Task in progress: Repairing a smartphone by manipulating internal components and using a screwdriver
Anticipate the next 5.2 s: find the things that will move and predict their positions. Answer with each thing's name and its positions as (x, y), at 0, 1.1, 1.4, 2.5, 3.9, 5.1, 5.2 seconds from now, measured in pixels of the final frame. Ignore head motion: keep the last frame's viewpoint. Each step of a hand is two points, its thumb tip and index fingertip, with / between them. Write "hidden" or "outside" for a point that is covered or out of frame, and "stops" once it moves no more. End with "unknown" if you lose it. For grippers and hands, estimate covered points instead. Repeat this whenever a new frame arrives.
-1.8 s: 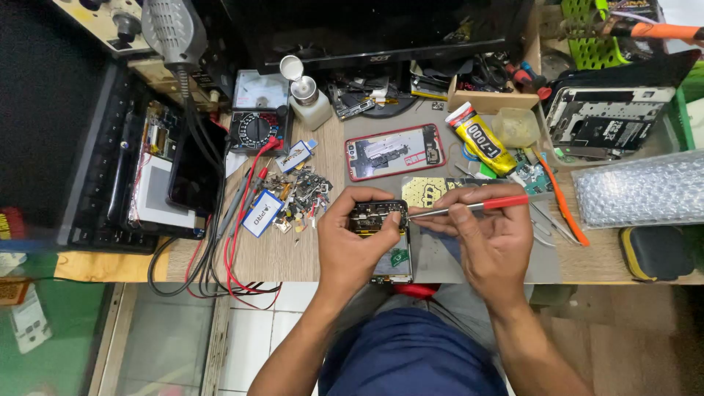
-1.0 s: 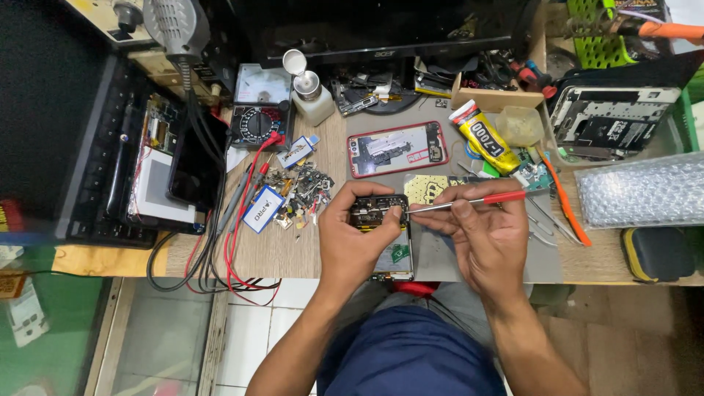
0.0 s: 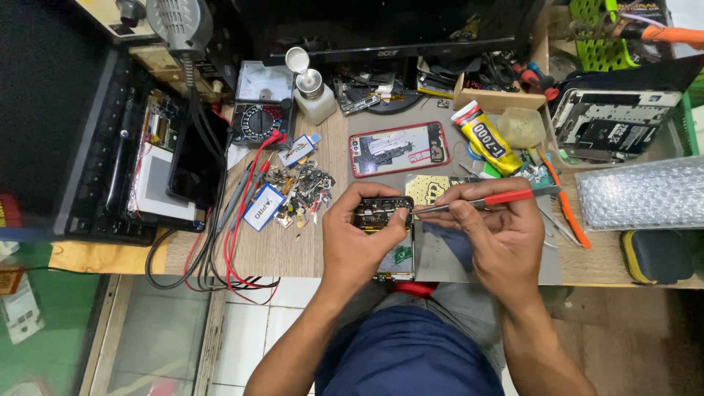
red-handled screwdriver tool: (487, 200) (489, 205) (487, 211) (490, 199) (496, 201) (451, 200) (447, 201)
left hand: (403, 212)/(396, 193) (403, 210)/(395, 193) (402, 210)/(394, 194) (401, 198)/(394, 179) (407, 205)/(400, 187) (398, 194)/(389, 176) (398, 198)/(391, 181)
right hand: (460, 203)/(471, 191) (462, 205)/(476, 195) (462, 212)/(475, 202) (466, 195)/(481, 189) (472, 199)/(485, 191) (418, 217)/(415, 196) (415, 214)/(411, 197)

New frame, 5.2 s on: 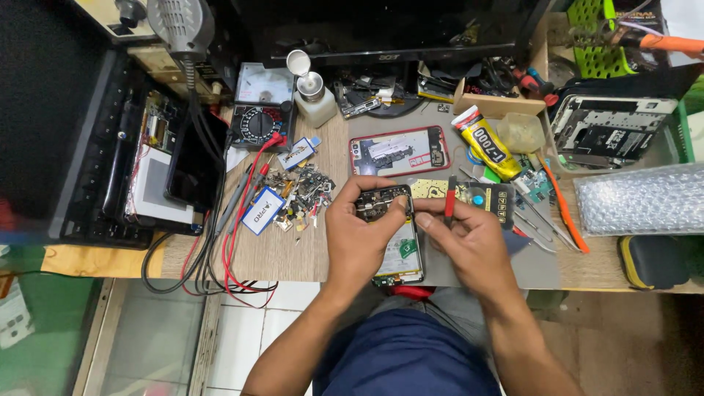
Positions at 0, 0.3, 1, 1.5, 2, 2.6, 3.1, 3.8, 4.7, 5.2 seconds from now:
opened smartphone: (393, 234) (394, 235) (404, 241) (399, 241) (398, 236) (408, 238) (378, 225) (398, 221) (329, 236) (345, 234)
red-handled screwdriver tool: (450, 205) (452, 207) (455, 221) (463, 210) (457, 206) (475, 212) (447, 226) (467, 235) (436, 219) (425, 231)
left hand: (401, 201)/(394, 184) (405, 206)/(398, 188) (416, 215)/(409, 197) (407, 204)/(391, 187) (405, 199)/(393, 183) (418, 202)/(403, 186) (381, 181)/(342, 155) (388, 219)/(394, 205) (326, 224)/(349, 199) (342, 218)/(374, 204)
right hand: (418, 218)/(414, 201) (419, 214)/(417, 204) (427, 222)/(427, 218) (429, 215)/(419, 212) (418, 216)/(419, 205) (425, 215)/(425, 206) (414, 237)/(408, 224) (430, 240)/(424, 233) (429, 234)/(426, 225) (403, 163)/(390, 153)

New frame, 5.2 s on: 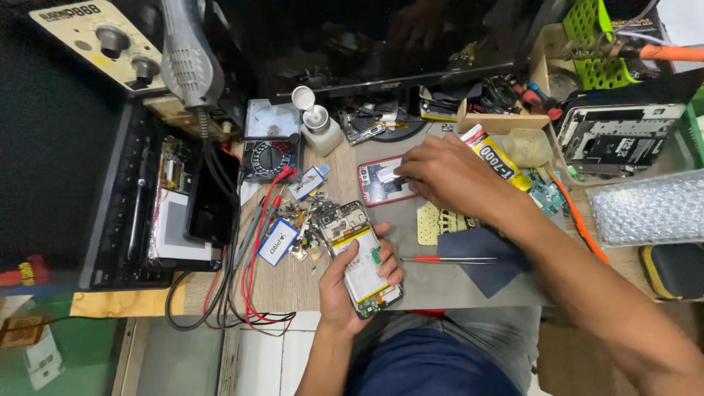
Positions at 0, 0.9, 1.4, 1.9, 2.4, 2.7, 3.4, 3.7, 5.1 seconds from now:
opened smartphone: (361, 260) (382, 255) (396, 262) (397, 262) (400, 267) (401, 268) (406, 269) (405, 269) (395, 273)
black and silver motherboard cover plate: (394, 176) (405, 154) (392, 219) (394, 221) (398, 226) (398, 226) (403, 229) (404, 229) (390, 238)
left hand: (356, 245)/(387, 228) (385, 240)/(376, 217) (395, 237)/(393, 213) (385, 232)/(395, 217) (389, 237)/(400, 224) (389, 239)/(401, 223) (393, 239)/(404, 229) (391, 237)/(405, 233) (394, 243)/(390, 244)
right hand: (412, 185)/(398, 175) (420, 153)/(409, 139) (408, 217)/(389, 203) (404, 221)/(392, 202) (411, 226)/(401, 211) (412, 224)/(402, 208) (417, 225)/(408, 213) (409, 236)/(406, 212) (422, 233)/(415, 226)

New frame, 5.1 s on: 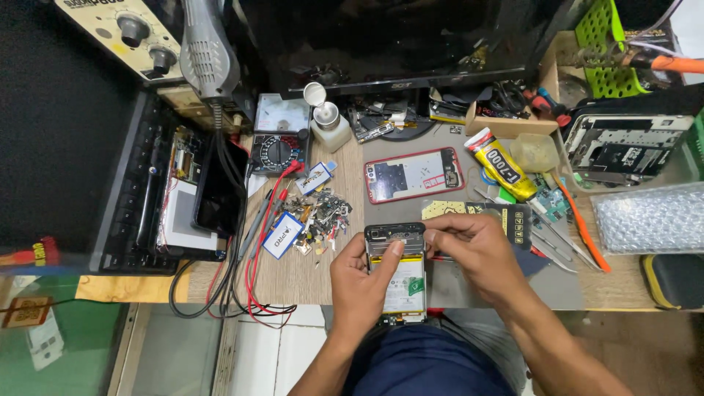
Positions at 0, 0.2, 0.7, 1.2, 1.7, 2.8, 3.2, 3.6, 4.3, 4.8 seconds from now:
opened smartphone: (398, 274) (398, 275) (396, 272) (398, 270) (409, 281) (410, 293) (415, 295) stops
black and silver motherboard cover plate: (395, 239) (395, 240) (390, 235) (391, 230) (410, 242) (419, 256) (425, 255) (427, 258) (427, 265) (429, 268)
left hand: (399, 244)/(395, 245) (402, 249)/(397, 242) (396, 242)/(393, 238) (395, 239)/(396, 243) (400, 249)/(413, 244) (402, 259)/(422, 251) (406, 267)/(429, 256) (409, 269)/(427, 257) (407, 272)/(424, 261) (408, 275)/(428, 275)
right hand: (427, 235)/(420, 228) (427, 235)/(423, 234) (419, 230)/(417, 227) (416, 231)/(416, 226) (429, 234)/(427, 238) (438, 254)/(433, 252) (447, 253)/(439, 246) (446, 256)/(438, 246) (445, 264)/(435, 256) (449, 268)/(436, 258)

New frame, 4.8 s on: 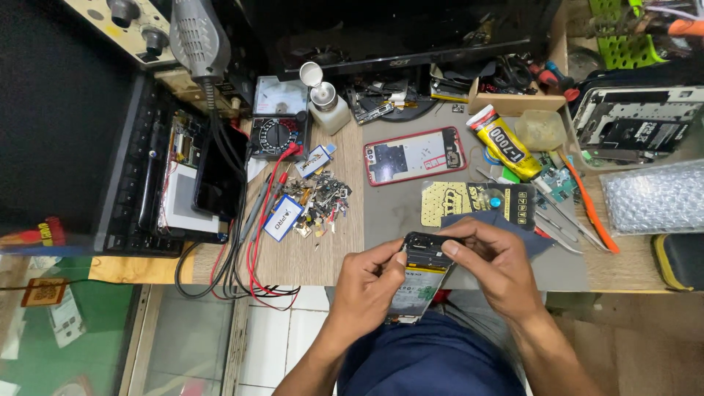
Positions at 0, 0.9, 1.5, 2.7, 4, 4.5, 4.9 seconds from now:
opened smartphone: (420, 278) (406, 290) (311, 256) (418, 242) (425, 256) (423, 253) (419, 249)
red-handled screwdriver tool: hidden (444, 238) (445, 239) (569, 191) (556, 200) stops
black and silver motherboard cover plate: (431, 250) (422, 258) (310, 214) (459, 234) (461, 245) stops
left hand: (405, 254)/(426, 254) (411, 259)/(427, 251) (299, 221)/(308, 222) (465, 221)/(466, 207) unknown
right hand: (448, 247)/(435, 237) (438, 254)/(438, 259) (444, 244)/(442, 229) (579, 197)/(582, 185) unknown

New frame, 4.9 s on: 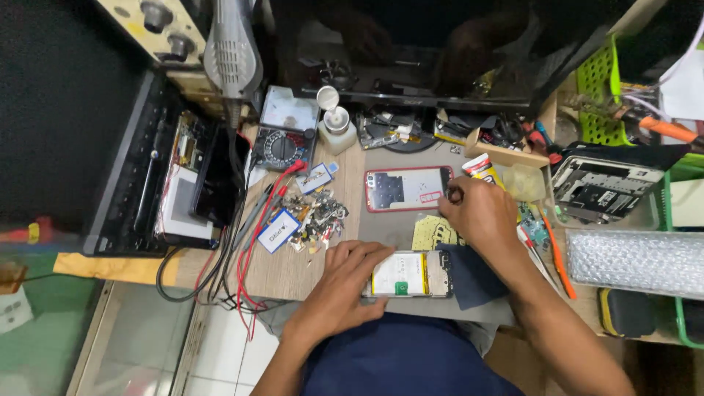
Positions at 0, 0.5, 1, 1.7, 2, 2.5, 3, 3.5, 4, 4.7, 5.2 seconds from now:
small black loudspeaker module: (453, 195) (415, 240) (377, 260) (380, 258) (378, 259) (380, 260) (379, 258) (377, 259) (376, 259) (380, 261) (382, 262)
left hand: (384, 301)/(394, 250) (364, 263)/(348, 217) (368, 254)/(357, 230) (376, 278)/(383, 239) (373, 284)/(382, 242) (375, 282)/(384, 246) (378, 277)/(383, 250) (371, 271)/(383, 247) (369, 278)/(378, 247) (373, 282)/(377, 258) (369, 281)/(375, 267)
right hand: (446, 204)/(450, 191) (437, 240)/(425, 227) (391, 275)/(384, 257) (421, 267)/(416, 253) (417, 270)/(411, 255) (408, 273)/(404, 258) (398, 284)/(388, 273) (395, 284)/(385, 278) (384, 281)/(381, 251) (381, 285)/(383, 246) (381, 288)/(381, 238)

